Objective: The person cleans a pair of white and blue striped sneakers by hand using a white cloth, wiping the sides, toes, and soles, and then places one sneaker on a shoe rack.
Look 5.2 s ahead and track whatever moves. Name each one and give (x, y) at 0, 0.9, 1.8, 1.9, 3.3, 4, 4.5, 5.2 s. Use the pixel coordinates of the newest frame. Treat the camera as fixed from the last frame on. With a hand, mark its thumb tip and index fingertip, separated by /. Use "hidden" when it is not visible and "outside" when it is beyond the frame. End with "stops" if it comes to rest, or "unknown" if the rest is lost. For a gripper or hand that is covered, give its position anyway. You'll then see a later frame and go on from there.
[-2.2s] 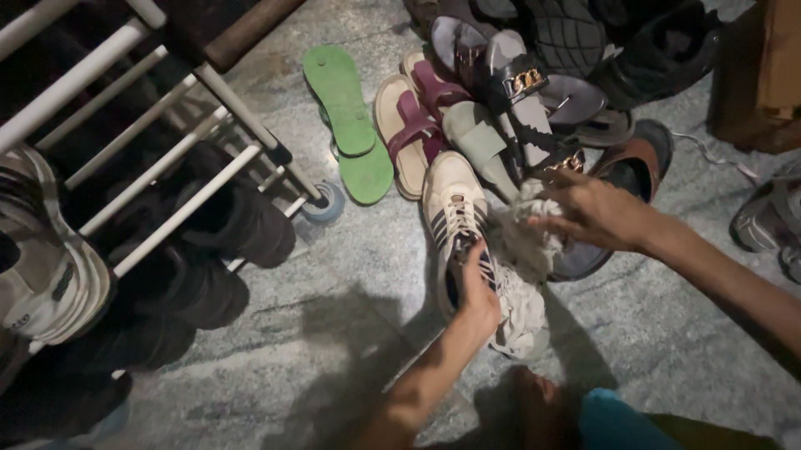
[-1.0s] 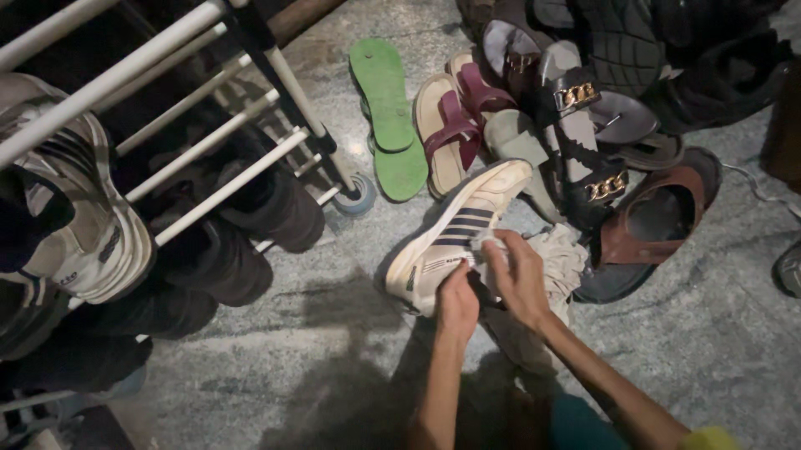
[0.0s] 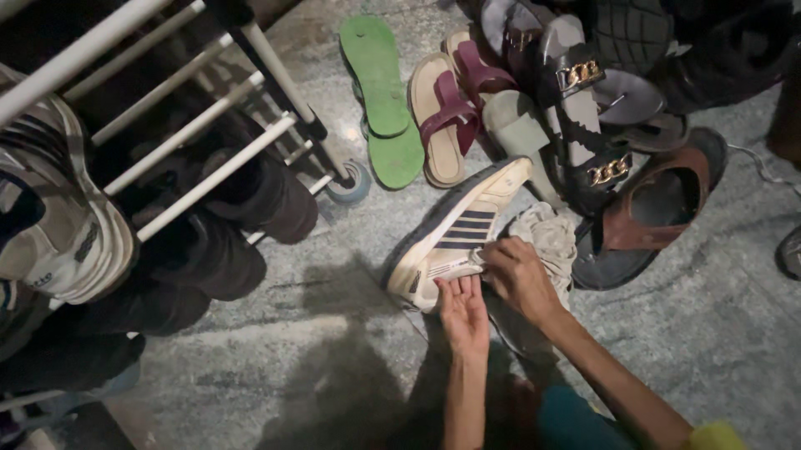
white sneaker with blue stripes: (456, 231) (448, 224) (452, 225) (451, 224) (445, 227) (431, 213) stops
crumpled white cloth: (543, 260) (533, 256) (526, 263) (525, 262) (531, 264) (527, 290) stops
left hand: (437, 285)/(444, 261) (419, 284)/(426, 254) (426, 285)/(443, 258) (423, 285)/(442, 259) (448, 261)/(455, 254) (435, 236)/(438, 241) (440, 244)/(451, 247) (439, 242)/(455, 247)
right hand: (488, 278)/(481, 257) (472, 275)/(469, 258) (430, 292)/(420, 277) (440, 289)/(430, 270) (478, 271)/(476, 257) (478, 234)/(468, 215) (485, 221)/(480, 193) (493, 212)/(488, 190)

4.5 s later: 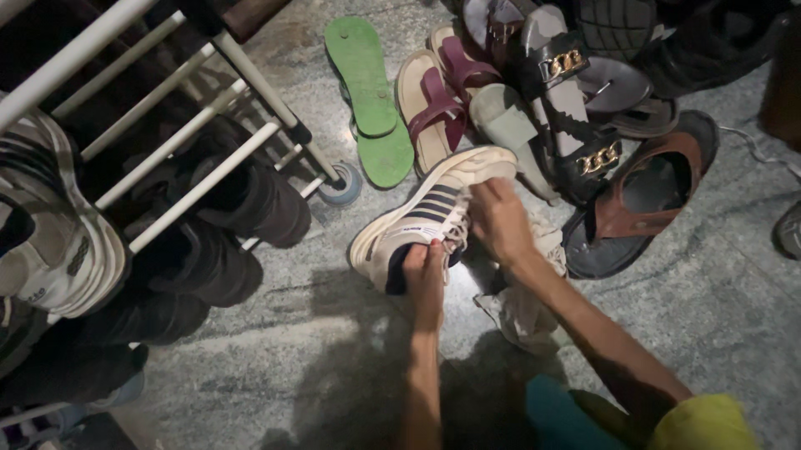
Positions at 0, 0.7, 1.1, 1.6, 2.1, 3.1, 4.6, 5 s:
white sneaker with blue stripes: (428, 212) (430, 213) (429, 211) (445, 208) (448, 212) (453, 215) (449, 219) (448, 220)
crumpled white cloth: (526, 285) (522, 287) (523, 288) (530, 274) (529, 260) (530, 266) (521, 285) (523, 283)
left hand: (435, 243)/(446, 246) (434, 241)/(450, 245) (430, 228)/(440, 242) (436, 229)/(429, 223) (431, 235)/(445, 235) (437, 232)/(450, 232) (457, 224)/(453, 227) (453, 225)/(454, 232)
right hand: (479, 218)/(473, 191) (487, 209)/(481, 187) (478, 187)/(483, 177) (474, 214)/(478, 201) (460, 260)/(448, 234) (469, 255)/(459, 230) (489, 238)/(481, 213) (482, 233)/(477, 206)

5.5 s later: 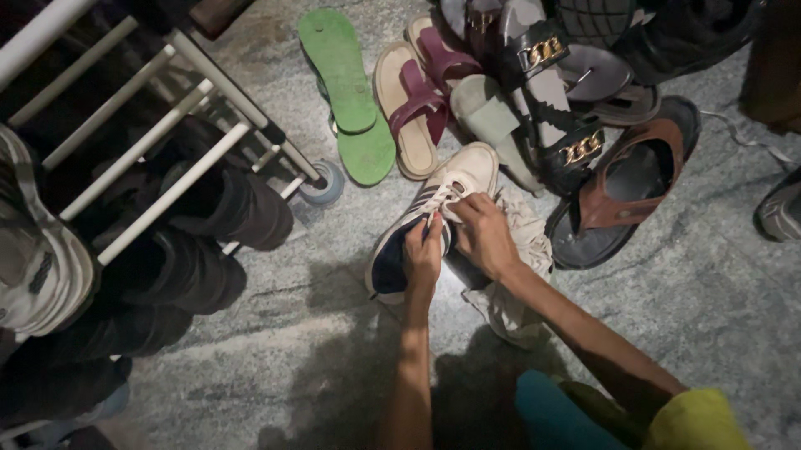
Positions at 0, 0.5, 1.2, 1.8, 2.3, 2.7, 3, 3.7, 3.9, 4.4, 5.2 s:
white sneaker with blue stripes: (434, 210) (434, 209) (432, 216) (431, 216) (430, 237) (435, 234) (436, 233) (437, 233) (436, 233) (437, 234) (419, 236)
left hand: (437, 217)/(441, 221) (435, 216)/(436, 216) (437, 219)/(437, 220) (440, 223)/(440, 223) (448, 241)/(443, 248) (449, 216)/(444, 239) (433, 215)/(440, 243) (439, 221)/(441, 250) (435, 219)/(438, 250) (437, 220)/(441, 247) (454, 252)/(448, 242)
right hand: (464, 231)/(450, 208) (476, 234)/(465, 209) (483, 216)/(476, 193) (477, 227)/(464, 204) (495, 187)/(501, 176) (479, 218)/(468, 198) (479, 231)/(480, 216) (463, 217)/(463, 197) (478, 220)/(479, 207) (467, 219)/(469, 201) (501, 204)/(506, 197)

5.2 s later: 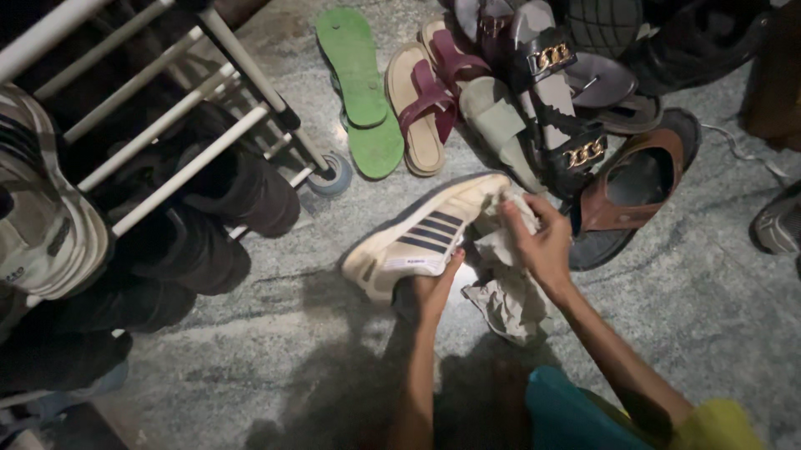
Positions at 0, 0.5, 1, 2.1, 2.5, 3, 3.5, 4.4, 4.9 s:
white sneaker with blue stripes: (424, 238) (416, 242) (420, 237) (418, 232) (413, 219) (416, 218) (415, 222) (409, 209) (433, 210)
left hand: (458, 254)/(452, 245) (436, 250)/(427, 246) (437, 246)/(422, 239) (431, 234)/(406, 237) (425, 223)/(413, 215) (445, 223)/(433, 236) (439, 220)/(427, 230) (455, 245)/(425, 230) (430, 221)/(420, 227)
right hand: (508, 209)/(512, 202) (451, 230)/(445, 202) (457, 234)/(456, 207) (463, 221)/(467, 201) (504, 209)/(509, 193) (469, 221)/(466, 193) (472, 227)/(474, 208) (533, 219)/(540, 226) (496, 211)/(493, 189)

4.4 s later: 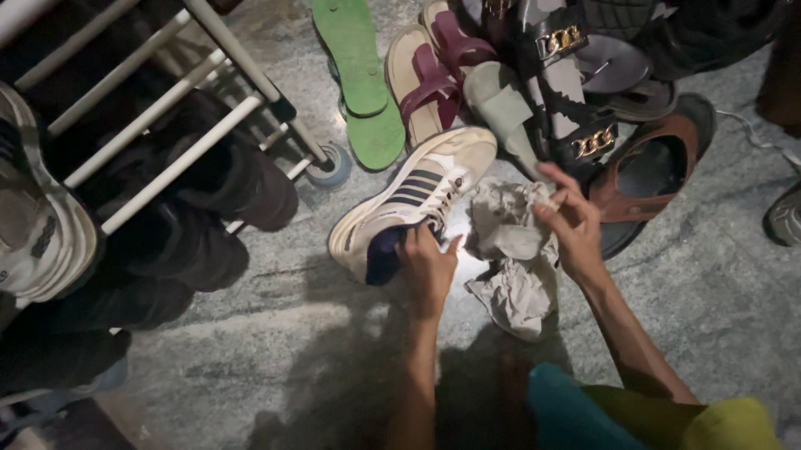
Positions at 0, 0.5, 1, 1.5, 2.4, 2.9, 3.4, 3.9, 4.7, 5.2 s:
white sneaker with blue stripes: (412, 200) (436, 202) (431, 204) (432, 215) (431, 217) (428, 217) (428, 216) (427, 217) (379, 233) (377, 235)
crumpled white cloth: (513, 254) (515, 268) (515, 271) (510, 269) (516, 263) (517, 264) (510, 267) (506, 265) (510, 257) (516, 251)
left hand: (459, 237)/(428, 221) (433, 213)/(423, 219) (427, 212)/(416, 216) (434, 215)/(423, 217) (417, 207)/(405, 208) (416, 208)/(411, 210) (420, 211)/(407, 211) (420, 218)/(409, 220) (378, 213)/(347, 201) (378, 196)/(346, 197)
right hand: (539, 211)/(547, 218) (502, 202)/(499, 180) (483, 215)/(466, 184) (484, 206)/(471, 179) (492, 249)/(475, 210) (487, 229)/(467, 194) (468, 188)/(478, 182) (511, 234)/(493, 208) (508, 209)/(507, 196) (467, 232)/(444, 211)

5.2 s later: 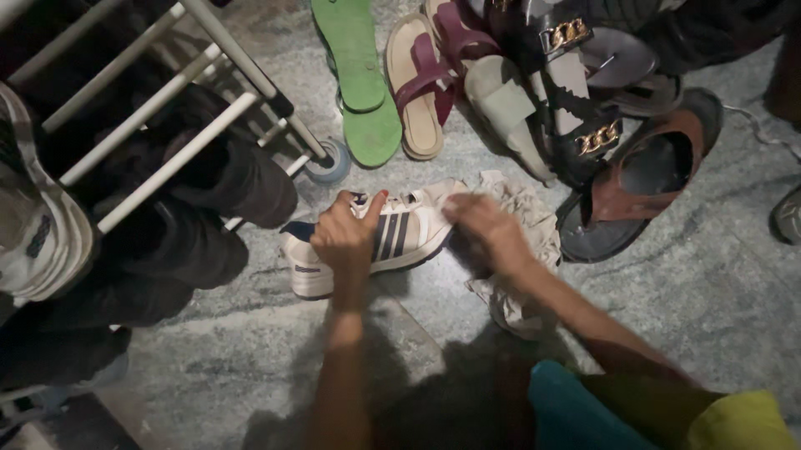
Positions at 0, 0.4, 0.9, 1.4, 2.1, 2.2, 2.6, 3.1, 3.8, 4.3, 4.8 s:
white sneaker with blue stripes: (378, 235) (380, 234) (377, 233) (382, 230) (380, 229) (383, 232) (377, 234) (377, 233) (376, 229) (378, 234) (397, 217)
crumpled white cloth: (519, 252) (520, 264) (520, 242) (515, 262) (512, 258) (512, 258) (508, 258) (513, 252) (499, 236) (502, 243) (506, 241)
left hand: (380, 195)/(347, 196) (379, 195)/(348, 196) (373, 193)/(344, 196) (374, 193)/(344, 196) (374, 187)/(345, 190) (377, 192)/(349, 197) (373, 193)/(345, 197) (371, 191)/(344, 200) (365, 195)/(337, 202) (368, 196)/(339, 212) (380, 194)/(377, 210)
right hand: (470, 232)/(446, 211) (481, 218)/(462, 192) (456, 235)/(427, 229) (478, 190)/(453, 172) (484, 186)/(464, 177) (471, 204)/(441, 189) (456, 179)/(448, 167) (449, 214)/(433, 199) (428, 257)/(415, 227) (445, 249)/(425, 222) (467, 237)/(471, 229)

